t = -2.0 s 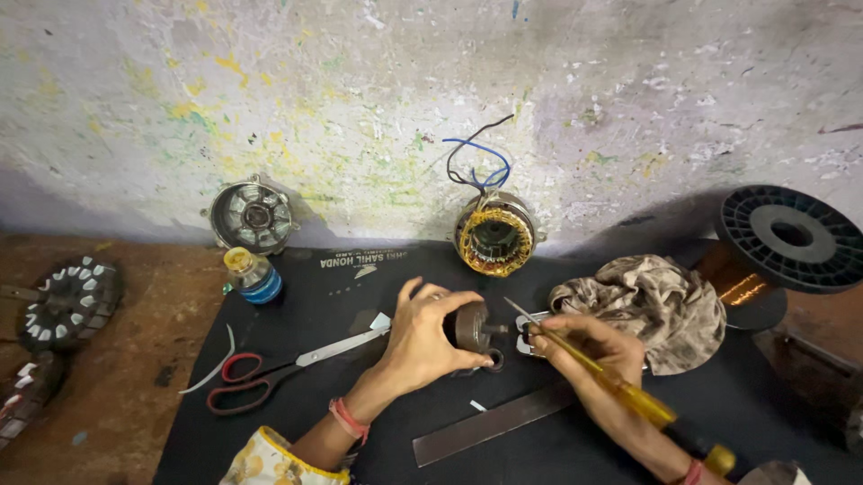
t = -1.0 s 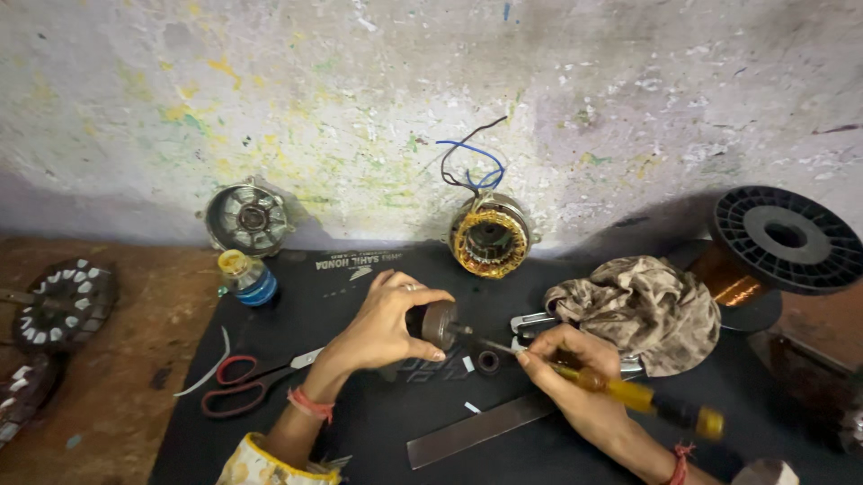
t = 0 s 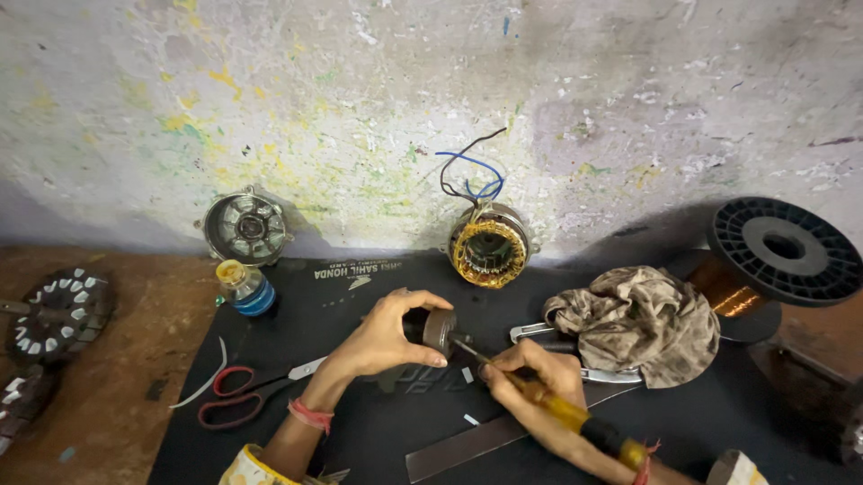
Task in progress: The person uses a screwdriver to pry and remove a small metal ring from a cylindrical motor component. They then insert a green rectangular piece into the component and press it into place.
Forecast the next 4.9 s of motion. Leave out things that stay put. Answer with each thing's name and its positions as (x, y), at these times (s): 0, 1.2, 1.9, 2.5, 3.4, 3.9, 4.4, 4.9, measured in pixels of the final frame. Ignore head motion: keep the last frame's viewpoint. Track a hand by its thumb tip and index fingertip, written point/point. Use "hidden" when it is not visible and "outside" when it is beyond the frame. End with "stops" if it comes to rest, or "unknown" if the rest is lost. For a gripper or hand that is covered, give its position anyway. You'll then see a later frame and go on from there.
yellow-handled screwdriver: (553, 404) (577, 383) (570, 384) (562, 391) (572, 385) (569, 379) (564, 393) (544, 412)
left hand: (440, 367)/(445, 312) (444, 286)/(402, 236) (443, 290)/(406, 232) (444, 289)/(411, 236) (448, 379)/(459, 312) (454, 364)/(457, 300) (448, 370)/(459, 306) (447, 366)/(459, 307)
right hand: (490, 370)/(501, 370) (532, 333)/(547, 331) (520, 333)/(534, 333) (513, 344)/(527, 344) (520, 343)/(523, 331) (512, 348)/(521, 345) (498, 369)/(508, 366) (487, 379)/(496, 373)

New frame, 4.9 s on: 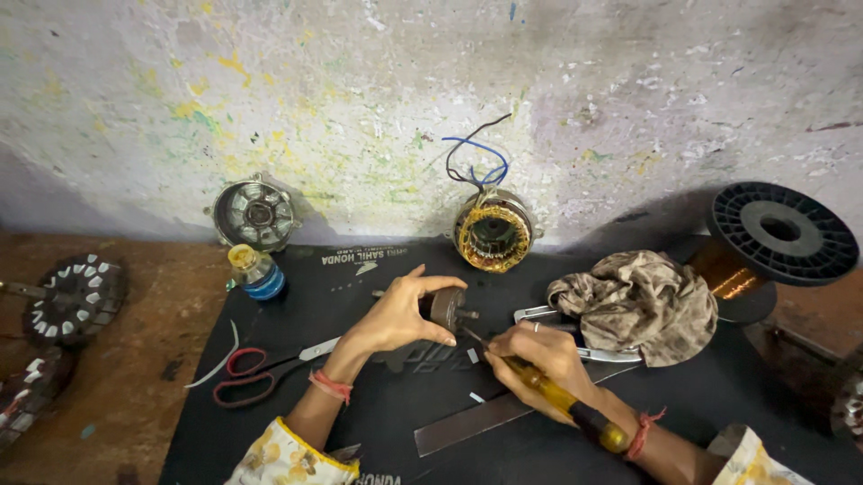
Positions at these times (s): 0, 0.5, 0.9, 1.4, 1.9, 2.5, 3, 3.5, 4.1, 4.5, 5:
yellow-handled screwdriver: (546, 387) (539, 389) (537, 398) (536, 394) (554, 385) (545, 375) (541, 385) (535, 378) (558, 380) (528, 386) (527, 380)
left hand: (451, 346)/(462, 289) (450, 346)/(461, 287) (452, 343)/(461, 285) (459, 342)/(465, 275) (443, 284)/(440, 256) (455, 343)/(455, 285) (451, 346)/(456, 290) (456, 318)/(453, 277) (456, 339)/(460, 283) stops
right hand: (491, 357)/(500, 350) (495, 361)/(493, 353) (493, 363)/(494, 355) (491, 356)/(491, 348) (493, 355)/(499, 346) (493, 349)/(488, 327) (490, 358)/(482, 339) (490, 351)/(481, 333) (499, 349)/(494, 337) (485, 348)/(480, 337) (482, 343)/(480, 334)

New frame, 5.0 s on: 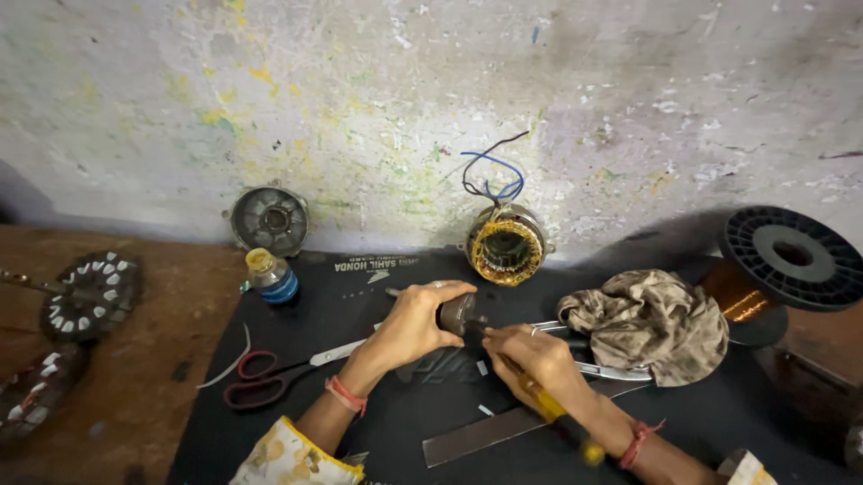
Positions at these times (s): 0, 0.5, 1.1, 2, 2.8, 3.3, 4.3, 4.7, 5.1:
yellow-handled screwdriver: (535, 392) (534, 397) (535, 406) (530, 412) (531, 406) (533, 413) (537, 409) (534, 412) (530, 403)
right hand: (492, 354)/(490, 344) (490, 358)/(488, 348) (490, 365)/(490, 356) (490, 367)/(486, 353) (491, 368)/(487, 355) (493, 366)/(488, 354) (495, 371)/(492, 359) stops

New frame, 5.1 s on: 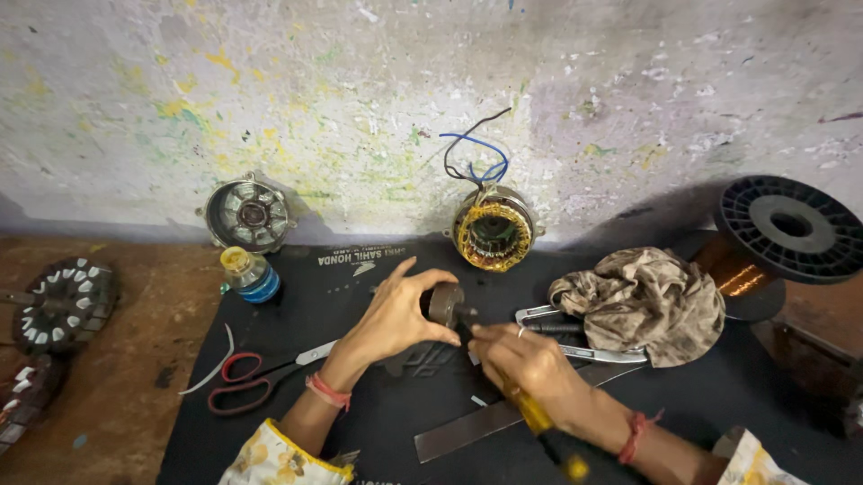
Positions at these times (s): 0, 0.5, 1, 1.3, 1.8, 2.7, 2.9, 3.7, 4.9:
yellow-handled screwdriver: (520, 396) (516, 409) (517, 413) (518, 402) (526, 415) (516, 398) (518, 396) (522, 391) (526, 400)

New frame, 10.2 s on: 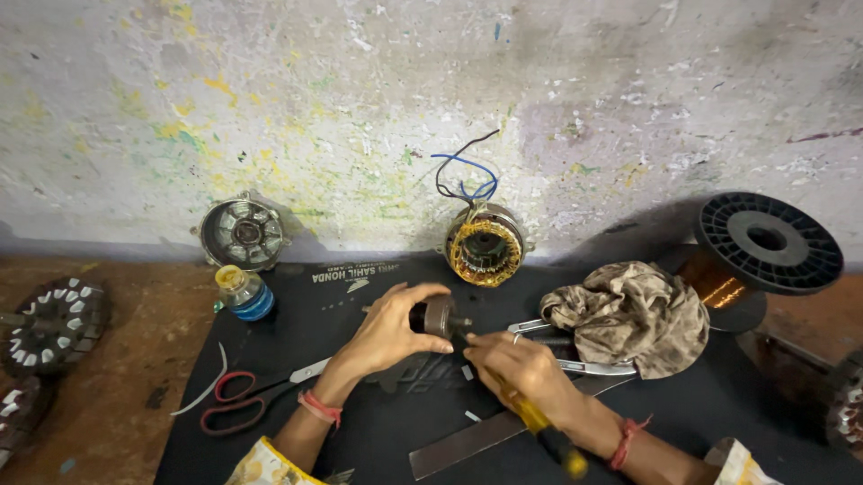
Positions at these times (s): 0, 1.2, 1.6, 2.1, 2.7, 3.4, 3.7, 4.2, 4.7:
yellow-handled screwdriver: (519, 401) (520, 413) (544, 393) (514, 407) (511, 411) (522, 405) (537, 403) (527, 406) (520, 415)
right hand: (477, 371)/(470, 357) (476, 373)/(468, 359) (494, 353)/(487, 337) (481, 369)/(469, 350) (479, 363)/(470, 345) (486, 369)/(479, 357) (489, 353)/(487, 344) (486, 360)/(485, 349) (482, 369)/(485, 359)

